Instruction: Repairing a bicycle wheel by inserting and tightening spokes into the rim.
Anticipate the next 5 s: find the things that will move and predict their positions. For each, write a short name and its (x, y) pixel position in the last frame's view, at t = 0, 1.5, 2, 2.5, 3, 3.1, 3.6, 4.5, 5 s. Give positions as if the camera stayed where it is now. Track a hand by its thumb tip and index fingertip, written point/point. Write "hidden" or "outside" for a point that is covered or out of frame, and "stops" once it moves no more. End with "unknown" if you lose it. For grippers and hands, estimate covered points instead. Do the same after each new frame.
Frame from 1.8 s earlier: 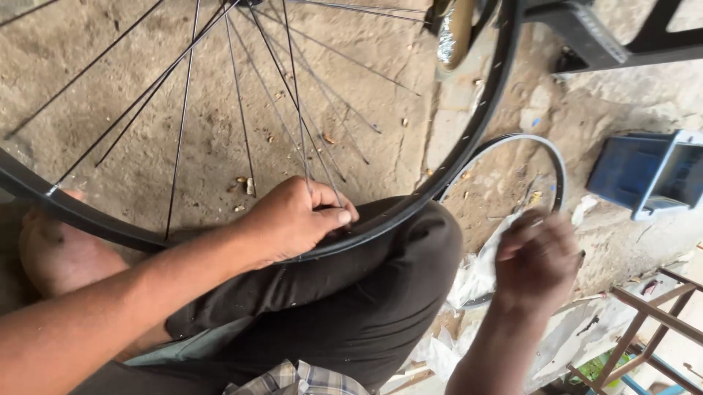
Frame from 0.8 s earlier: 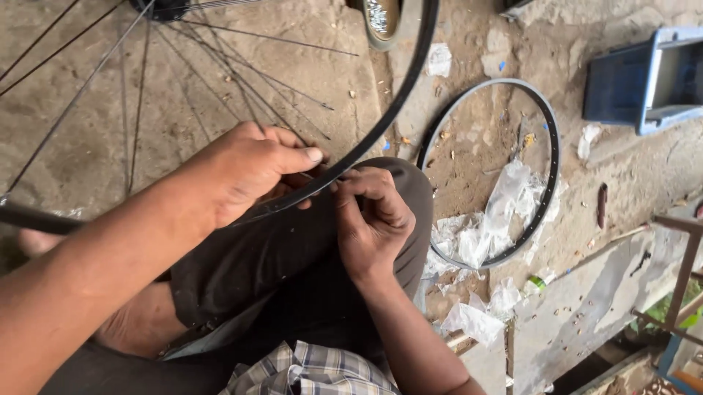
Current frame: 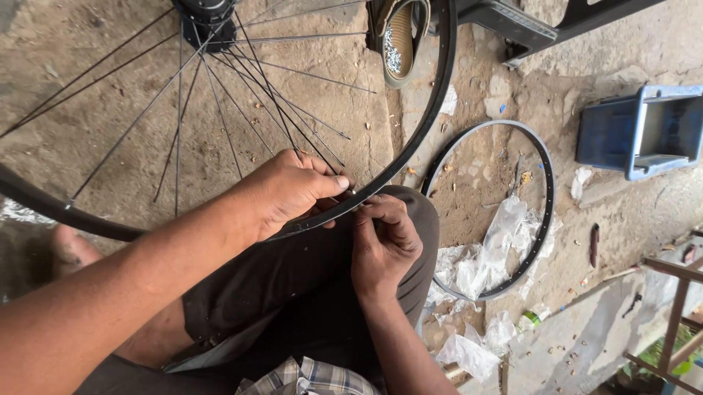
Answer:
black spoked bicycle wheel: (207, 55) (247, 54) (258, 63) (242, 48) (260, 43) (249, 31) (265, 20) (141, 49) (170, 32)
left hand: (347, 179)/(350, 192) (350, 224)/(323, 224) (349, 227)/(344, 223) (349, 209)/(342, 201) (364, 204)/(347, 203) (356, 200)/(335, 199) (294, 195)/(288, 195) (298, 183)/(304, 182) (313, 175)/(320, 184)

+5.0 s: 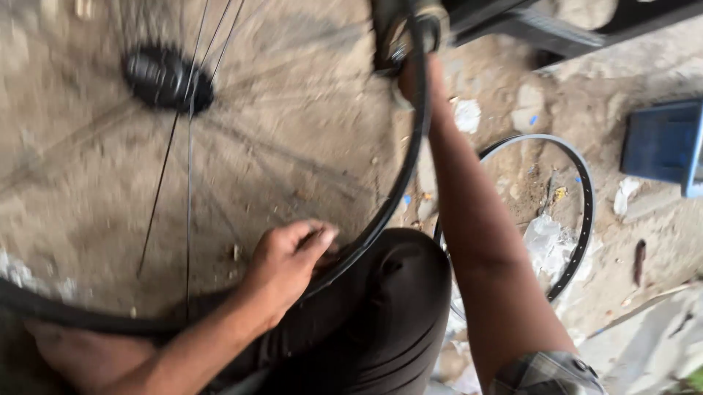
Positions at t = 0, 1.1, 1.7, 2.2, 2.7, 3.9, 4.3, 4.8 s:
black spoked bicycle wheel: (176, 104) (178, 109) (163, 99) (163, 97) (157, 90) (140, 86) (138, 60) (174, 72)
left hand: (328, 235)/(336, 241) (326, 209)/(329, 220) (323, 209)/(327, 222) (327, 209)/(328, 221) (333, 221)/(316, 207) (347, 212)/(326, 221) (314, 220)/(310, 219) (314, 211)/(301, 186)
right hand: (407, 69)/(407, 71) (349, 250)/(350, 253) (346, 248)/(350, 255) (346, 245)/(352, 243) (347, 238)/(348, 230) (347, 239)/(346, 234) (350, 245)/(356, 222) (336, 196)/(319, 170)

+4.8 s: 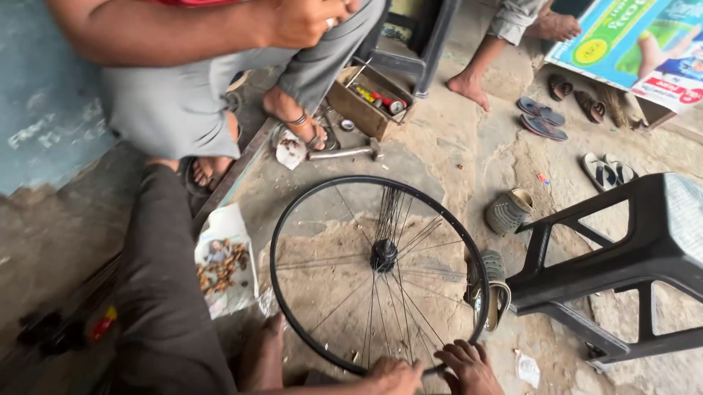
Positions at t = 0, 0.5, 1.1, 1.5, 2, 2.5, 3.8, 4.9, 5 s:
black spoked bicycle wheel: (381, 267) (386, 266) (385, 269) (386, 264) (382, 256) stops
left hand: (417, 385)/(412, 364) (328, 332)/(332, 339) (294, 283)/(304, 274) (281, 273)/(291, 276) (276, 263)/(287, 273) (278, 263)/(288, 271) (287, 240)/(282, 221) (388, 297)/(391, 301) (387, 298)/(390, 301)
right hand: (441, 374)/(435, 348) (370, 370)/(371, 355) (340, 363)/(340, 347) (339, 366)/(336, 342) (335, 371)/(332, 341) (332, 363)/(329, 336) (330, 349)/(332, 328) (415, 265)/(415, 266) (419, 261)/(420, 265)

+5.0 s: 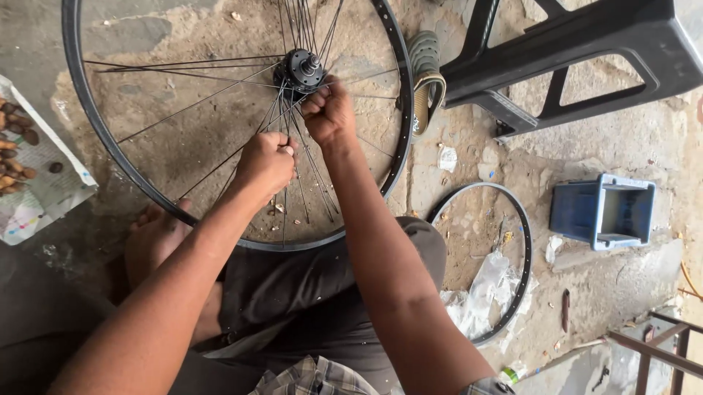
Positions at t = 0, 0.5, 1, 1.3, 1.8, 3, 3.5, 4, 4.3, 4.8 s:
black spoked bicycle wheel: (264, 82) (266, 77) (261, 76) (257, 83) (270, 120) (281, 146) (283, 138) (282, 125) (288, 123) (281, 115)
left hand: (293, 148)/(298, 152) (286, 148)/(294, 152) (284, 142)/(292, 142) (311, 139)/(313, 144) (311, 196)/(316, 196) (329, 209)/(328, 221) (319, 208)/(321, 220) (350, 191)/(351, 202) (357, 187)/(353, 203) (355, 186)/(352, 201)
right hand: (328, 76)/(331, 83) (324, 54)/(318, 58) (395, 90)/(393, 92) (297, 260)/(291, 242) (424, 111)/(422, 107) (474, 166)/(467, 162) (415, 184)/(409, 186) (425, 193)/(422, 195) (377, 230)/(380, 225) (374, 218)/(379, 218)

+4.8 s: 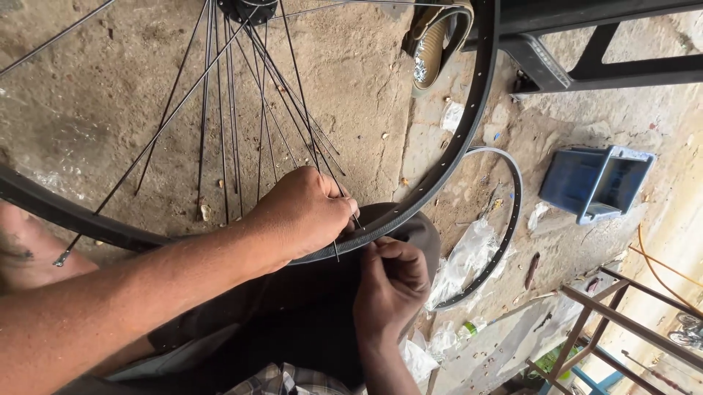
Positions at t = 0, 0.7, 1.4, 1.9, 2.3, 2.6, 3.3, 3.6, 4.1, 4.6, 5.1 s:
black spoked bicycle wheel: (242, 77) (245, 72) (253, 56) (248, 39) (242, 37) (240, 44) (241, 72) (247, 95) (257, 104) (254, 101) (237, 95)
small silver spoke nipple: (372, 242) (360, 227) hidden hidden hidden hidden hidden hidden hidden hidden hidden
small silver spoke nipple: hidden hidden hidden hidden hidden hidden hidden (445, 186) (439, 251) hidden hidden
left hand: (353, 208)/(347, 229) (355, 209)/(345, 227) (356, 218)/(351, 226) (327, 218)/(322, 220) (330, 216)/(327, 216) (334, 219)/(325, 216) (316, 205)/(292, 201) (346, 186)/(329, 189) (358, 187)/(347, 185) (363, 196)/(343, 183) (367, 195)/(343, 182)
right hand: (371, 246)/(380, 250) (366, 238)/(377, 236) (425, 237)/(423, 227) (441, 53)/(440, 45) (432, 37)/(432, 40) (458, 100)/(455, 107) (427, 159)/(414, 147) (450, 184)/(440, 173) (438, 260)/(434, 240) (374, 243)/(378, 237) (375, 237)/(384, 245)

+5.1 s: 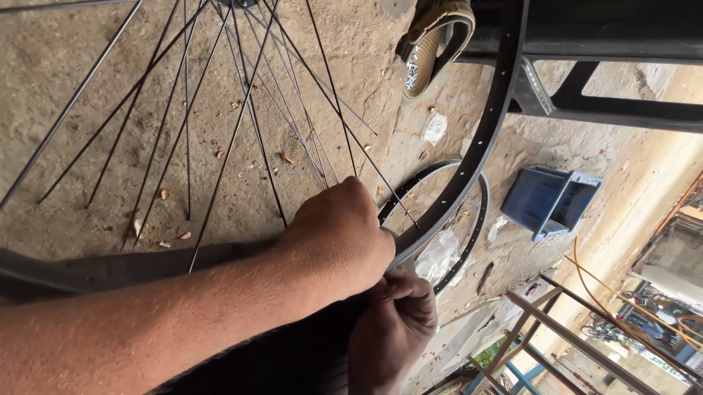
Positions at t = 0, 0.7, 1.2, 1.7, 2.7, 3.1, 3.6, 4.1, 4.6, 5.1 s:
black spoked bicycle wheel: (231, 104) (241, 109) (247, 114) (247, 105) (225, 69) (231, 79) (236, 10) outside (229, 14) (234, 43)
left hand: (381, 239)/(351, 218) (378, 247)/(357, 249) (359, 250)/(358, 240) (354, 224)/(344, 239) (390, 202)/(387, 213) (387, 197)/(387, 202) (387, 201)/(389, 202) (387, 202)/(386, 202) stops
right hand: (379, 278)/(389, 291) (364, 284)/(371, 299) (368, 295)/(381, 306) (393, 244)/(393, 227) (408, 233)/(401, 225) (411, 227)/(400, 225) (406, 228)/(411, 224) (404, 234)/(408, 228) (400, 230)/(404, 221) (421, 197)/(409, 175)

